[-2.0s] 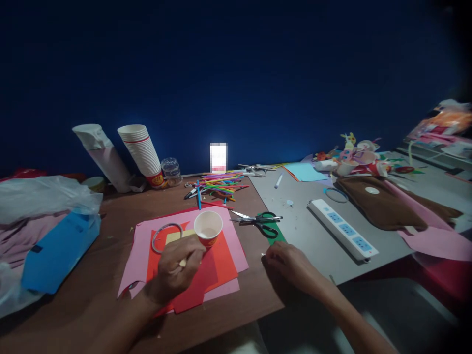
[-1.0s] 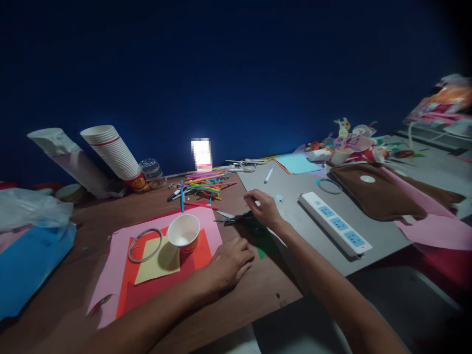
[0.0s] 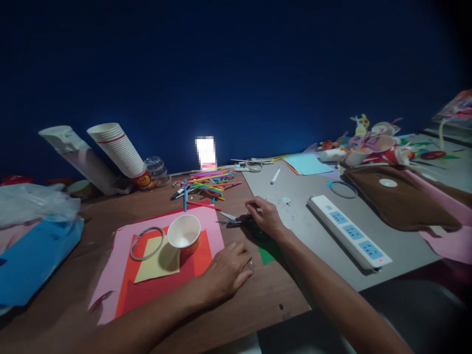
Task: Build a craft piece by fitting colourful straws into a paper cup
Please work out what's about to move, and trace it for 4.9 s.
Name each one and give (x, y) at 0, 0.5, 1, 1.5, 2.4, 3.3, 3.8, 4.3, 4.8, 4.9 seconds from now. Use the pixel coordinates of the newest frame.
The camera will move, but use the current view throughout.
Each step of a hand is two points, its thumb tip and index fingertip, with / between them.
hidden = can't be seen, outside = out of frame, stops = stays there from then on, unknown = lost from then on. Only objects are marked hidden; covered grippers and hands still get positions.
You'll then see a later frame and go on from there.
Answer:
black pen: (233, 223) (233, 223) (233, 223) (236, 223) (239, 205) (237, 207) (236, 208) (247, 205) (259, 201) (259, 201)
left hand: (252, 270)/(251, 266) (252, 277)/(253, 287) (174, 225)/(180, 220) unknown
right hand: (249, 206)/(245, 206) (258, 197)/(256, 197) (172, 210)/(174, 213) (242, 222)/(242, 217) (242, 209)/(240, 205) (238, 208)/(235, 207) (236, 209)/(234, 208) (226, 200)/(224, 200) (173, 209)/(186, 208) unknown

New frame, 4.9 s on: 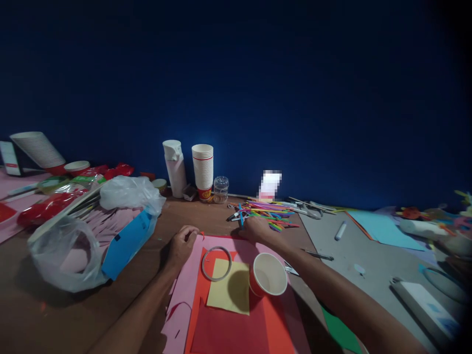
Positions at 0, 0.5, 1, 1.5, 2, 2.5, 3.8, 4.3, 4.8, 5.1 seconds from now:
blue straw: (243, 217) (245, 213) (248, 224) (255, 212) (262, 219) (264, 223) stops
orange straw: hidden hidden (225, 210) (220, 198) (236, 220) (249, 224) hidden hidden hidden hidden
yellow straw: hidden hidden hidden hidden hidden hidden hidden (249, 214) (258, 227) (238, 220)
left hand: (195, 233)/(199, 234) (195, 232)/(199, 234) (225, 223)/(222, 210) (226, 202)/(227, 204) (236, 214)/(233, 217) (251, 219)/(249, 218) (225, 220)/(225, 221) (243, 210)/(244, 208) (239, 202)/(239, 207) (224, 193)/(224, 200)

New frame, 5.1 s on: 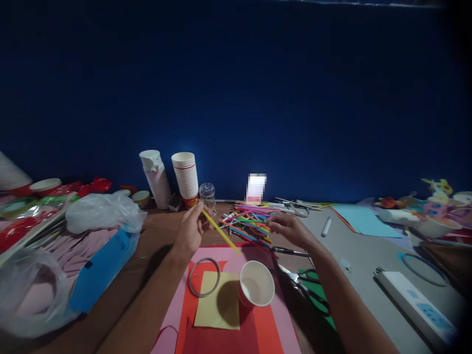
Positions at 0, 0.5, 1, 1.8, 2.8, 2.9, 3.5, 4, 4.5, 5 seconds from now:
yellow straw: (221, 231) (220, 231) (212, 235) (210, 234) (205, 256) (205, 266) (210, 282) (214, 281) (214, 283) (196, 259)
purple straw: hidden hidden hidden hidden (230, 251) (225, 259) (221, 267) (225, 271) (225, 267) (271, 210)
left hand: (205, 204)/(206, 211) (205, 204)/(211, 205) (223, 214)/(226, 211) (219, 213)/(221, 215) (228, 229)/(226, 231) (231, 237)/(230, 239) (237, 249)/(233, 249) (237, 250)/(236, 255) (236, 246)/(236, 249) (214, 229)/(215, 229)

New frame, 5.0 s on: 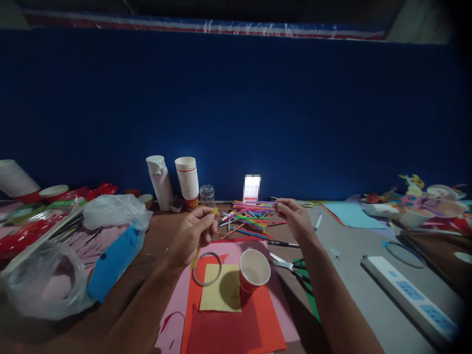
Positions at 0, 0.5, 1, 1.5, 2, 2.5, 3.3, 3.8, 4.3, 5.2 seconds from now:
yellow straw: (202, 240) (203, 236) (203, 231) (202, 231) (204, 231) (203, 231) (219, 213) (222, 235) (204, 255) (202, 254)
purple straw: (265, 204) (252, 207) hidden hidden hidden hidden hidden hidden hidden hidden
pink straw: hidden hidden hidden hidden hidden (248, 206) (235, 218) (228, 233) (222, 236) (225, 224)
left hand: (217, 215)/(217, 217) (216, 212)/(216, 214) (216, 210)/(216, 213) (215, 209)/(216, 213) (216, 210)/(217, 213) (216, 209)/(216, 212) (218, 213)/(221, 213) (230, 225)/(231, 230) (223, 221)/(224, 226) (224, 219)/(224, 222)
right hand: (278, 205)/(276, 204) (265, 212)/(261, 213) (262, 210)/(261, 211) (261, 205)/(260, 205) (258, 207)/(258, 209) (257, 207)/(257, 210) (237, 220)/(237, 219) (237, 229)/(236, 225) (249, 216)/(250, 217) (234, 229)/(229, 230)

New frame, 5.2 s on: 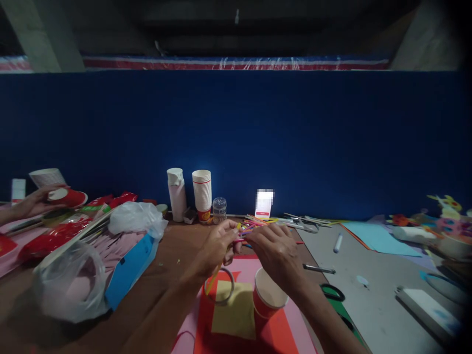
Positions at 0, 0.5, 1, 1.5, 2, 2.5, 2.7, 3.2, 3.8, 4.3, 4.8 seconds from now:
yellow straw: (220, 264) (239, 248) (245, 250) (245, 252) (240, 232) (238, 230) (236, 247) (222, 234) stops
pink straw: (242, 234) (253, 251) (249, 252) (247, 253) (237, 232) (236, 231) (233, 249) (219, 234) stops
left hand: (242, 229)/(241, 233) (241, 224)/(237, 222) (241, 228)/(244, 226) (243, 230)/(247, 226) (246, 232)/(251, 228) (245, 232)/(249, 231) (238, 225)/(241, 225) (223, 217)/(226, 216) (220, 213)/(222, 212) stops
right hand: (251, 240)/(246, 241) (252, 240)/(250, 244) (248, 244)/(246, 247) (245, 245)/(245, 247) (244, 247)/(243, 247) (242, 250)/(243, 252) (267, 233)/(267, 235) (278, 221)/(276, 225) (269, 222)/(269, 225) (269, 219)/(268, 224) (275, 228)/(272, 231)

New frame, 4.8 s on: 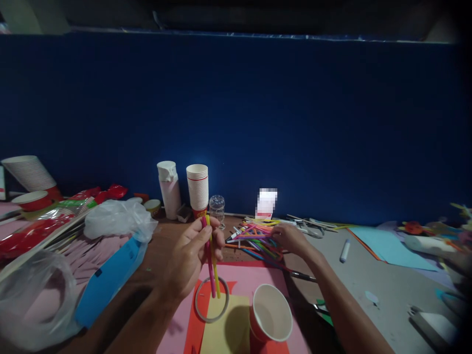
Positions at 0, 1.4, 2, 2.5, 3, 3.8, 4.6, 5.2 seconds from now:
right hand: (277, 233)/(273, 236) (284, 234)/(279, 235) (279, 238)/(276, 240) (269, 233)/(264, 230) (259, 234)/(259, 235) (270, 254)/(270, 251) (268, 250)/(266, 246) (270, 251)/(265, 248)

